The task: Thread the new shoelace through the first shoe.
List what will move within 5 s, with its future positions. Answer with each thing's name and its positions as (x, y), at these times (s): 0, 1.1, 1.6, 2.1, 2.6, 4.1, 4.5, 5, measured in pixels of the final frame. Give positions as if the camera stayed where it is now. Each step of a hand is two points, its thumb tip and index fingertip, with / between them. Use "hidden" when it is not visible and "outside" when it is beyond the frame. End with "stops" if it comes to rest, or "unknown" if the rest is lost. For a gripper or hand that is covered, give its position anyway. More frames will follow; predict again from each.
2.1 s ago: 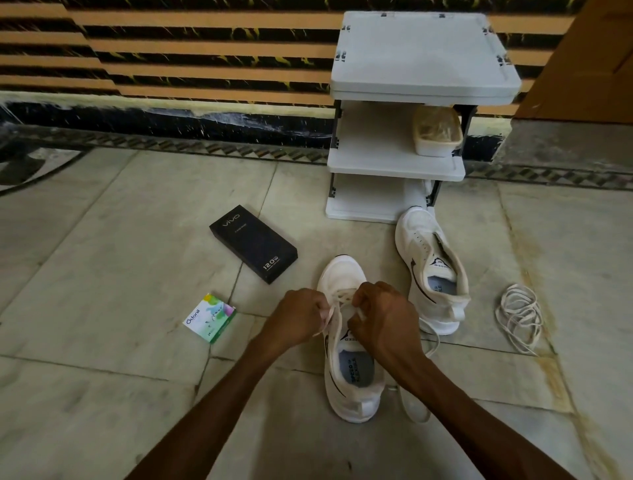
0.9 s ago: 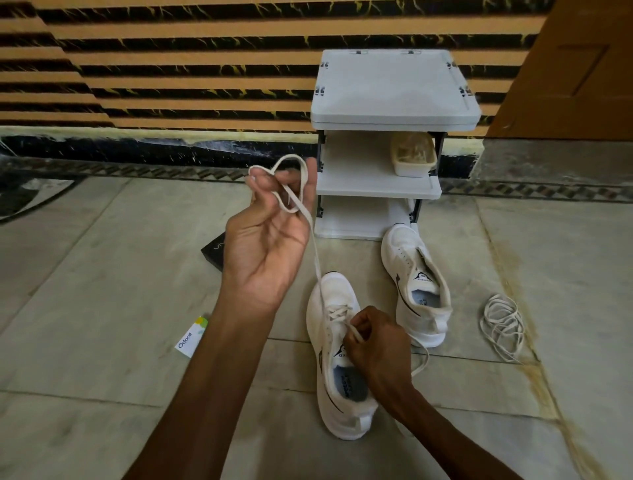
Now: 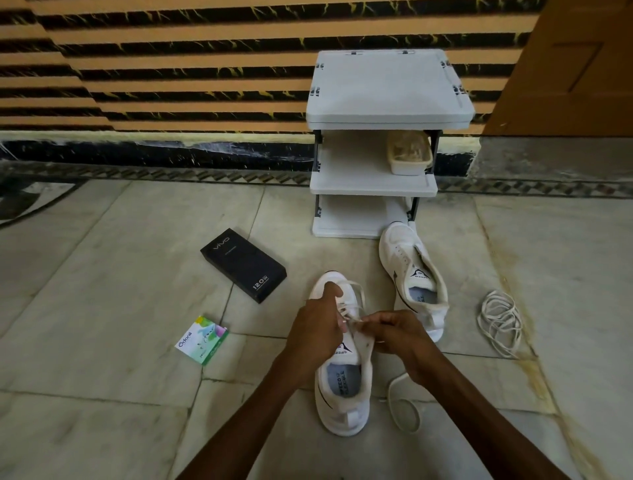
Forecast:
white shoelace: (354, 319) (354, 320) (375, 303) (368, 316) (380, 324) (365, 309) (361, 281) (366, 292)
left hand: (338, 324)/(341, 290) (346, 317)/(312, 266) (352, 322)/(331, 279) (351, 322)/(336, 283) (350, 323)/(345, 305) (367, 304)/(366, 307) (337, 239)/(346, 239) (351, 300)/(363, 323)
right hand: (357, 325)/(357, 328) (355, 328)/(352, 324) (430, 236)/(421, 239) (367, 300)/(361, 313) (384, 252)/(390, 273) (371, 263)/(372, 282) (386, 337)/(398, 344) (384, 267)/(381, 268)

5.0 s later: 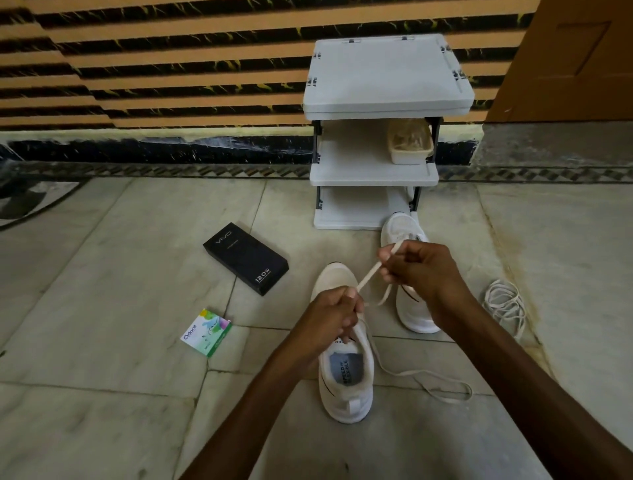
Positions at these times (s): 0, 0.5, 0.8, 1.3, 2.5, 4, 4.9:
white shoelace: (366, 282) (341, 306) (337, 306) (332, 309) (333, 310) (332, 310) (338, 281)
left hand: (351, 291)/(363, 313) (338, 298)/(333, 257) (331, 318)/(327, 306) (324, 324)/(323, 315) (322, 310)/(323, 316) (315, 316)/(318, 330) (327, 249)/(342, 254)
right hand: (383, 257)/(380, 258) (340, 303)/(335, 300) (343, 305)/(343, 308) (337, 313)/(336, 314) (337, 322)/(329, 316) (332, 326)/(358, 304) (338, 323)/(361, 304)

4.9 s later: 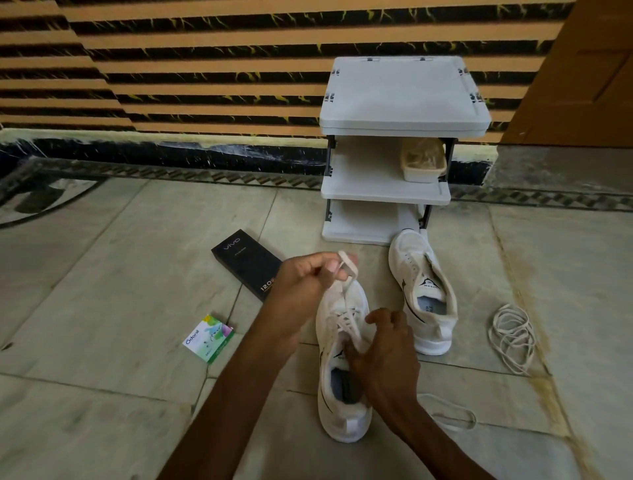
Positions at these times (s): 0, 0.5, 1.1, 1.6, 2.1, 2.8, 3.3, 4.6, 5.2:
white shoelace: (345, 297) (367, 327) (370, 328) (365, 323) (366, 317) (363, 322) (381, 333) (371, 345) (379, 289)
left hand: (336, 264)/(350, 270) (350, 327)/(351, 311) (362, 333)/(357, 302) (360, 329)/(354, 303) (349, 348)/(349, 306) (349, 337)/(319, 275) (351, 339)/(334, 293) (346, 319)/(361, 320) (360, 258)/(363, 261)
right hand: (341, 338)/(366, 320) (365, 338)/(361, 343) (366, 338)/(360, 337) (364, 341)/(359, 332) (395, 296)/(388, 299) (375, 294)/(373, 316) (427, 261)/(437, 269) (372, 335)/(371, 344) (397, 333)/(407, 346)

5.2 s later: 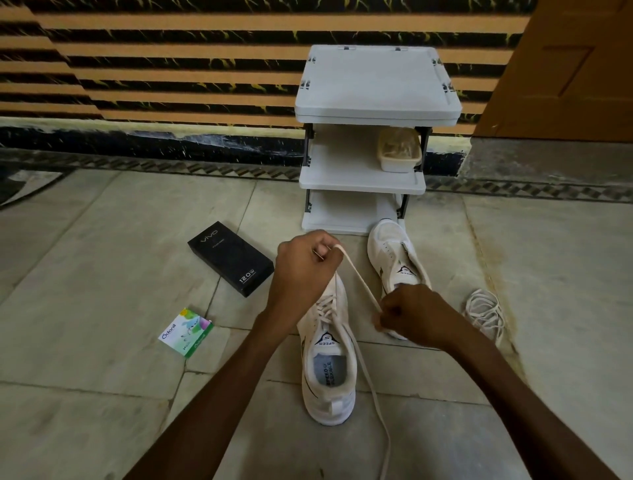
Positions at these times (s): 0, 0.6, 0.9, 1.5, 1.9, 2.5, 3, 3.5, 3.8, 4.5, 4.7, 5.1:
white sneaker: (326, 346) (326, 346) (326, 344) (326, 344) (324, 345) (323, 345) (322, 345) (306, 343) (309, 343) (308, 341) (319, 339) (318, 340)
white shoelace: (356, 275) (342, 288) (326, 301) (320, 311) (314, 314) (312, 314) (302, 316) (310, 308) (297, 310) (289, 297) (301, 302) (314, 296)
left hand: (337, 245)/(340, 248) (327, 290)/(341, 302) (320, 298)/(321, 262) (326, 327)/(315, 325) (307, 330)/(309, 322) (306, 330)/(311, 321) (277, 301)/(280, 307) (292, 288)/(301, 295) (265, 275)/(270, 277) (280, 237)/(294, 241) (286, 267)/(298, 269) (289, 272)/(296, 265)
right hand: (374, 319)/(384, 330) (355, 279)/(353, 286) (330, 296)/(327, 276) (332, 314)/(328, 314) (320, 316)/(320, 320) (314, 333)/(313, 320) (326, 330)/(319, 323) (313, 332)/(326, 310) (320, 333)/(332, 333) (318, 330)/(330, 334) (328, 319)/(336, 312) (333, 302)/(321, 312)

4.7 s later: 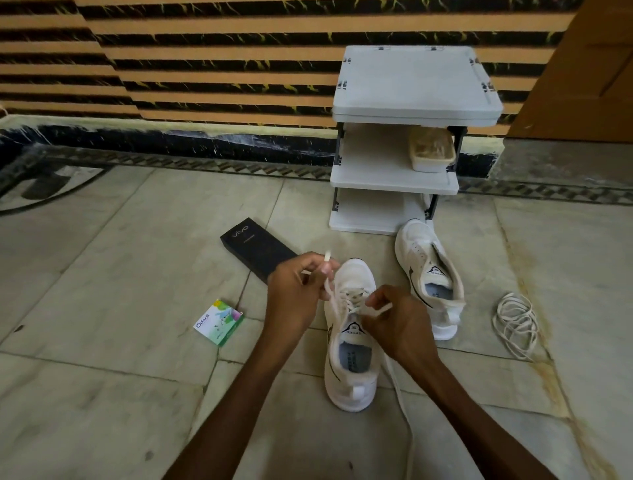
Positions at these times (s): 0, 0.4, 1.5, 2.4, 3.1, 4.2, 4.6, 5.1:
white shoelace: (338, 297) (350, 292) (371, 315) (368, 312) (366, 311) (377, 302) (383, 305) (366, 317)
left hand: (324, 262)/(335, 264) (325, 267)/(332, 261) (368, 313)/(363, 307) (367, 312)/(355, 298) (383, 318)/(373, 321) (355, 313)/(347, 289) (362, 323)/(349, 297) (355, 320)/(353, 309)
right hand: (360, 315)/(369, 309) (368, 298)/(356, 308) (376, 325)/(378, 326) (381, 332)/(369, 320) (373, 320)/(373, 321) (392, 271)/(388, 290) (406, 253)/(402, 274) (405, 339)/(416, 340)

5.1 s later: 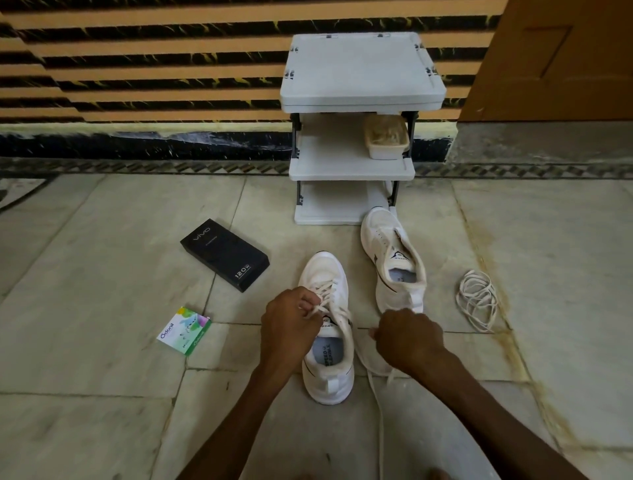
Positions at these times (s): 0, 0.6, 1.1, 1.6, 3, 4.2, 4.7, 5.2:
white shoelace: (332, 308) (343, 296) (345, 288) (344, 291) (319, 303) (303, 303) (312, 314) (298, 281)
left hand: (320, 312)/(318, 302) (330, 296)/(339, 278) (313, 250)/(328, 249) (327, 289)/(338, 296) (312, 317)/(308, 314) (279, 288)/(285, 295) (313, 322)/(310, 321) (291, 269)/(288, 258)
right hand: (372, 326)/(383, 326) (343, 274)/(354, 302) (379, 348)/(380, 349) (355, 286)/(353, 283) (326, 316)/(327, 324) (321, 327)/(314, 305) (319, 328)/(318, 304) (318, 331)/(319, 298)

